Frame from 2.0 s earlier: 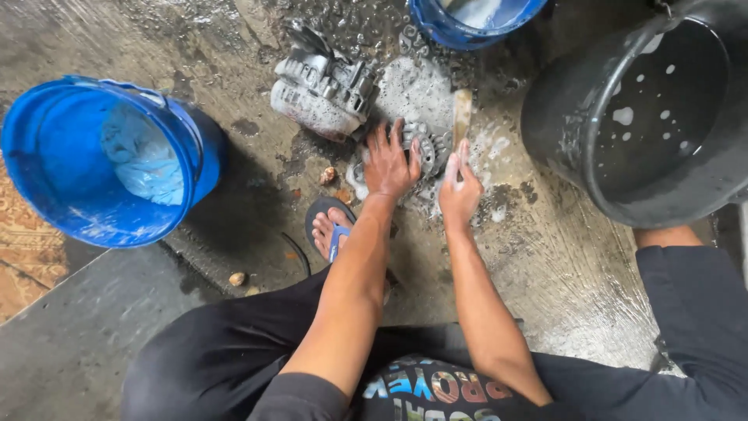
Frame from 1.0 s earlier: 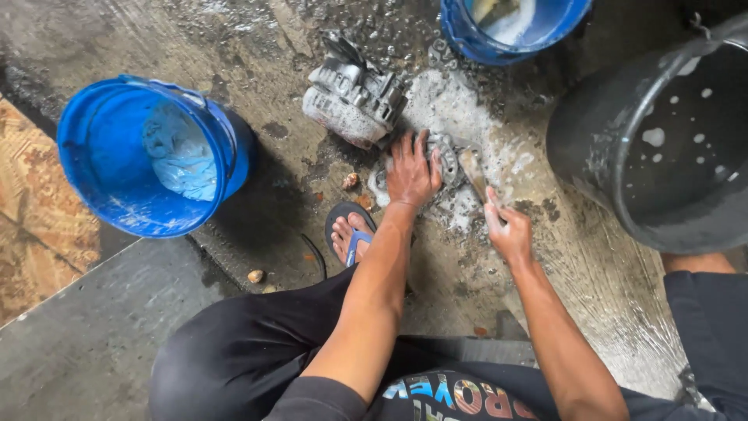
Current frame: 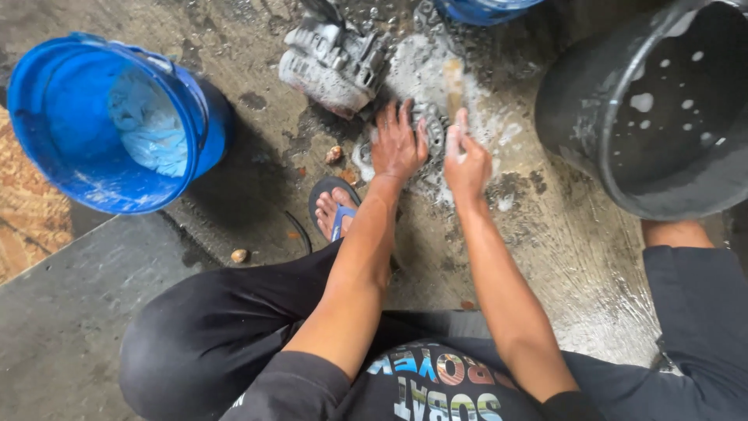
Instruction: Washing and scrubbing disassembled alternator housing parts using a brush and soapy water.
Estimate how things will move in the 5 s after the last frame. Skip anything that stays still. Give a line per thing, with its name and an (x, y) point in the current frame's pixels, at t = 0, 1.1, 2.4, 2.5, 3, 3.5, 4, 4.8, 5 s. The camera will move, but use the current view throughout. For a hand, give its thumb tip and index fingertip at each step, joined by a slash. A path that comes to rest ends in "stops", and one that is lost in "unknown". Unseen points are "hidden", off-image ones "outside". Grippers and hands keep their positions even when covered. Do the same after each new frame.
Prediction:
wooden-handled scrub brush: (456, 103) outside (438, 134) (434, 103) (435, 99) (449, 142) (453, 121) (440, 104) (441, 136)
left hand: (420, 123)/(407, 102) (416, 118)/(401, 95) (409, 109)/(401, 86) (408, 109)/(401, 88) (407, 110)/(398, 87) (405, 113)/(396, 92) (405, 111)/(394, 90) stops
right hand: (450, 129)/(455, 121) outside (445, 156)/(443, 142) (433, 123)/(433, 115) (439, 127)/(438, 108) (448, 165)/(453, 152) (442, 142)/(453, 128) (438, 127)/(443, 112) (438, 162)/(444, 147)

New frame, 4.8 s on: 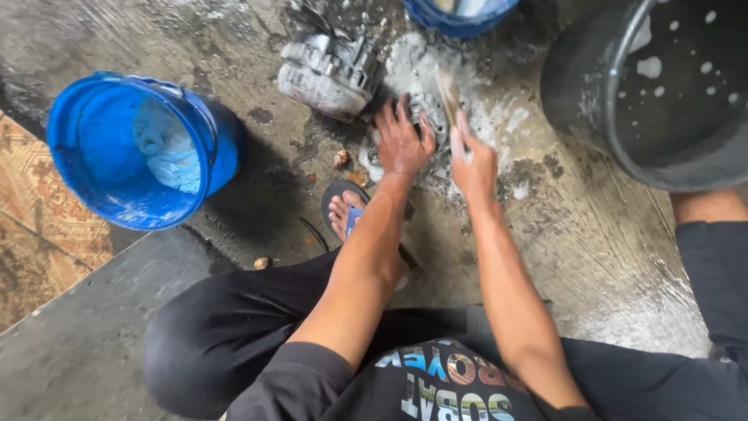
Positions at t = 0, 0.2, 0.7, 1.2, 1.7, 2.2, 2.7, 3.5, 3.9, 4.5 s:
wooden-handled scrub brush: (453, 111) (457, 143) (525, 128) (500, 125) (440, 87) (425, 87) (444, 99) (489, 59) outside (497, 28)
small blue soap bucket with sponge: (460, 7) (460, 7) (460, 7) (460, 7) (460, 7) (460, 7) (460, 7) (460, 7) outside outside
left hand: (421, 119)/(406, 98) (421, 117)/(405, 97) (421, 161)/(452, 90) (449, 136)/(402, 87) (445, 147)/(386, 77) (438, 147)/(377, 83) (435, 145)/(376, 85) (438, 92)/(386, 60) outside (444, 46)/(441, 11)
right hand: (454, 134)/(457, 119) (457, 169)/(462, 153) (526, 153)/(522, 135) (505, 153)/(503, 134) (449, 104)/(454, 107) (442, 98)/(437, 90) (456, 111)/(460, 108) (496, 95)/(503, 64) (528, 34)/outside (508, 57)/(514, 45)

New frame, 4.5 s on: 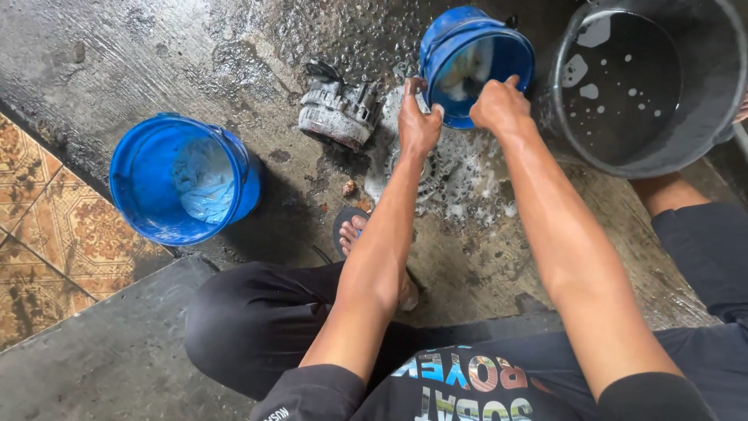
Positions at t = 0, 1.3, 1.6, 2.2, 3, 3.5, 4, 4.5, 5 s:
wooden-handled scrub brush: (477, 91) (470, 180) (485, 153) (465, 149) (476, 147) (481, 150) (456, 161) (430, 160) (428, 137)
round slotted alternator end cover: (430, 173) (415, 162) (446, 154) (438, 154) (431, 146) (396, 163) (401, 158) stops
small blue soap bucket with sponge: (475, 67) (447, 50) stops
left hand: (433, 109)/(425, 84) (420, 128)/(410, 111) (452, 121)/(444, 109) (434, 141)/(433, 131) (416, 127)/(402, 114) (347, 155)/(344, 159) (380, 170)/(342, 168) (418, 194)/(392, 131) (423, 197)/(392, 140)
right hand: (490, 112)/(495, 102) (477, 193)/(469, 188) (492, 173)/(481, 167) (473, 175)/(471, 154) (479, 175)/(478, 164) (485, 174)/(473, 176) (453, 181)/(458, 179) (427, 174)/(432, 172) (432, 154)/(435, 142)

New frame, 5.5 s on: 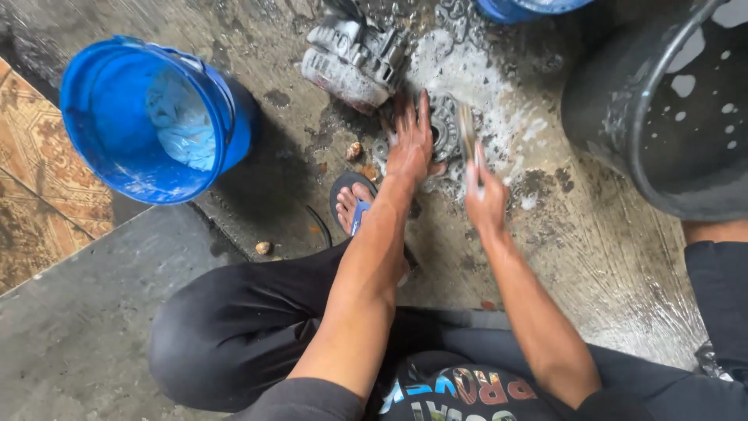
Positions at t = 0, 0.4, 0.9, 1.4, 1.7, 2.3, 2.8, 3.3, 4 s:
wooden-handled scrub brush: (470, 143) (472, 142) (473, 143) (471, 116) (479, 130) (457, 83) (467, 102) (477, 136) (479, 110)
right hand: (466, 165)/(467, 150) (477, 165)/(478, 148) (474, 167)/(476, 151) (470, 140)/(476, 142) (476, 153)/(480, 135) (466, 108)/(465, 102) (466, 127)/(468, 107) (479, 160)/(482, 140) (474, 138)/(478, 128)

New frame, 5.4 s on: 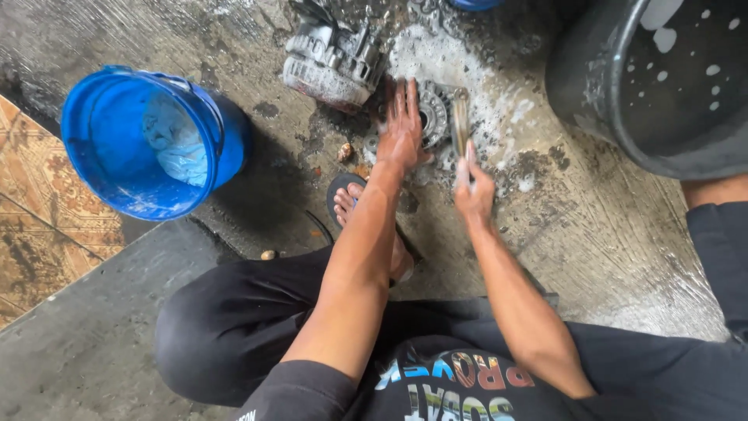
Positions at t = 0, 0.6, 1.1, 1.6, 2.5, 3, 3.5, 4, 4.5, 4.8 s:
wooden-handled scrub brush: (462, 136) (463, 145) (513, 157) (488, 70) (506, 46) (504, 29) (509, 29) (494, 64) (518, 119) (493, 132)
round slotted alternator end cover: (421, 117) (421, 117) (421, 117) (421, 117) (421, 117) (421, 117) (421, 117) (421, 117) (425, 117) (420, 93)
small blue soap bucket with sponge: (476, 2) (476, 2) (476, 13) (479, 29) (526, 28) (523, 27) (520, 23) (523, 26) outside outside
left hand: (424, 157)/(407, 79) (427, 161)/(413, 85) (445, 43)/(403, 42) (442, 82)/(402, 51) (465, 76)/(440, 37) (468, 74)/(440, 38) (464, 71)/(442, 39) (469, 73)/(442, 39) (431, 106)/(402, 90) (376, 121)/(356, 116)
right hand: (459, 159)/(464, 140) (465, 171)/(467, 156) (496, 190)/(518, 161) (484, 103)/(492, 82) (497, 61)/(506, 55) (492, 47)/(498, 44) (499, 49)/(510, 43) (501, 54)/(486, 45) (535, 148)/(516, 128) (498, 137)/(487, 132)

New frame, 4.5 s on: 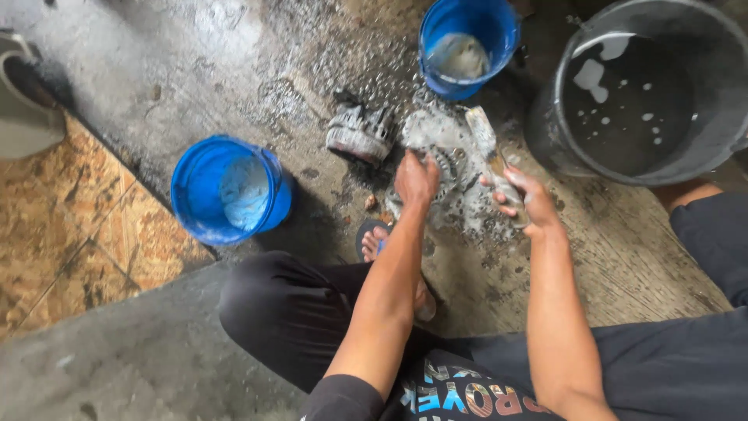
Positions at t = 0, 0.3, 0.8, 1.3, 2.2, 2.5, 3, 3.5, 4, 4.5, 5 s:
wooden-handled scrub brush: (491, 152) (483, 173) (491, 156) (496, 144) (489, 159) (508, 151) (510, 143) (495, 142) (499, 167) (491, 159) (492, 164)
round slotted alternator end cover: (432, 174) (438, 172) (465, 174) (567, 216) (561, 203) (680, 220) (593, 199) (561, 179) (540, 148) (565, 137) (552, 153)
left hand: (431, 159)/(410, 154) (395, 181)/(381, 181) (404, 167)/(397, 169) (469, 153)/(458, 138) (451, 170)/(446, 153) (488, 173)/(486, 152) (479, 176)/(465, 161) (464, 159)/(455, 148) (460, 152)/(455, 148) (478, 159)/(470, 156) (473, 163)/(470, 167)
right hand: (508, 169)/(494, 161) (487, 175)/(480, 175) (509, 162)/(487, 177) (501, 165)/(502, 153) (489, 175)/(490, 171) (507, 172)/(505, 168) (513, 165)/(498, 166) (498, 167)/(493, 157) (505, 175)/(503, 171) (494, 163)/(495, 162) (495, 168)/(493, 166)

